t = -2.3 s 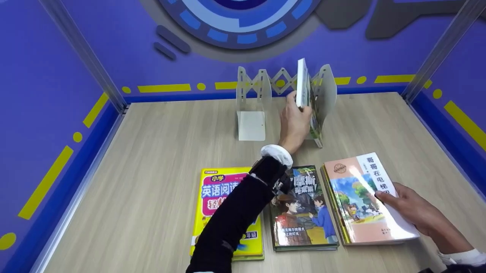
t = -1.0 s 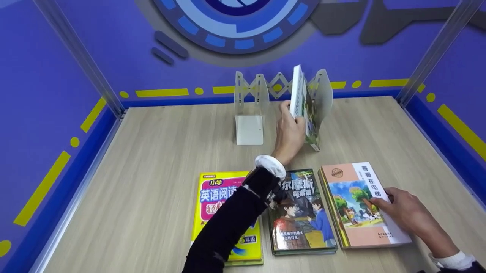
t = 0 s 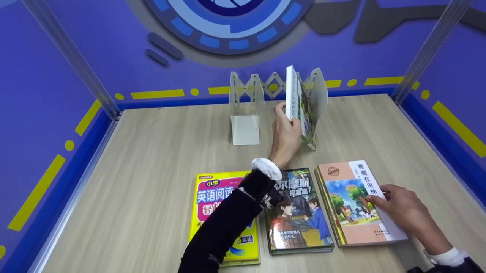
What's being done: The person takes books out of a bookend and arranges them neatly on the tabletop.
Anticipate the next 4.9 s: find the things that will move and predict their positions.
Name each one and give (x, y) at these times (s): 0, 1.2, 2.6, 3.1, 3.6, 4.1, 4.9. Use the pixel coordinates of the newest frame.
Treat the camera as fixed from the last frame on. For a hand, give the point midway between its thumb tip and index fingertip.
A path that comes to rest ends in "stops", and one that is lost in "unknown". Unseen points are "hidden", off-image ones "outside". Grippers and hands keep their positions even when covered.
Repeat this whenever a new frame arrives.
green and white book with lion cover: (301, 108) (295, 103) (284, 114) (288, 128) (291, 146) (293, 148) (303, 169)
left hand: (294, 113) (282, 111) (252, 120) (251, 125) (252, 131) (251, 129) (265, 138)
right hand: (376, 197) (375, 197) (380, 175) (377, 165) (366, 160) (334, 130) (317, 153)

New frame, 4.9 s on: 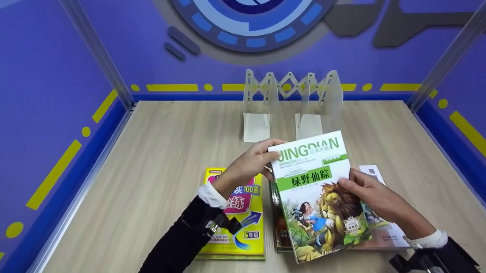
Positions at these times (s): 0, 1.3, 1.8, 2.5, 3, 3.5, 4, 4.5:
green and white book with lion cover: (319, 193) (318, 203) (315, 197) (295, 201) (283, 206) (264, 208) (237, 205) (227, 206)
left hand: (287, 151) (283, 163) (279, 180) (273, 186) (259, 190) (240, 191) (218, 193) (208, 193)
right hand: (338, 182) (335, 193) (333, 191) (315, 192) (305, 197) (311, 194) (335, 170) (358, 133)

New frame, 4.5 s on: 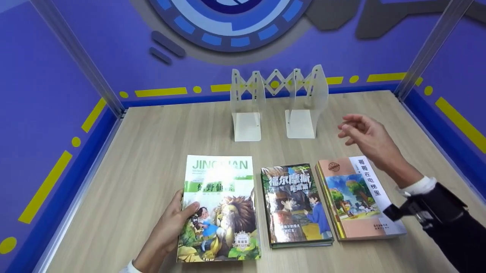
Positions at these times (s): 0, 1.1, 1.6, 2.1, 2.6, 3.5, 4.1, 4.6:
left hand: (200, 195) (204, 195) (208, 195) (209, 197) (205, 200) (203, 201) (204, 202) (190, 191)
right hand: (344, 125) (326, 94) stops

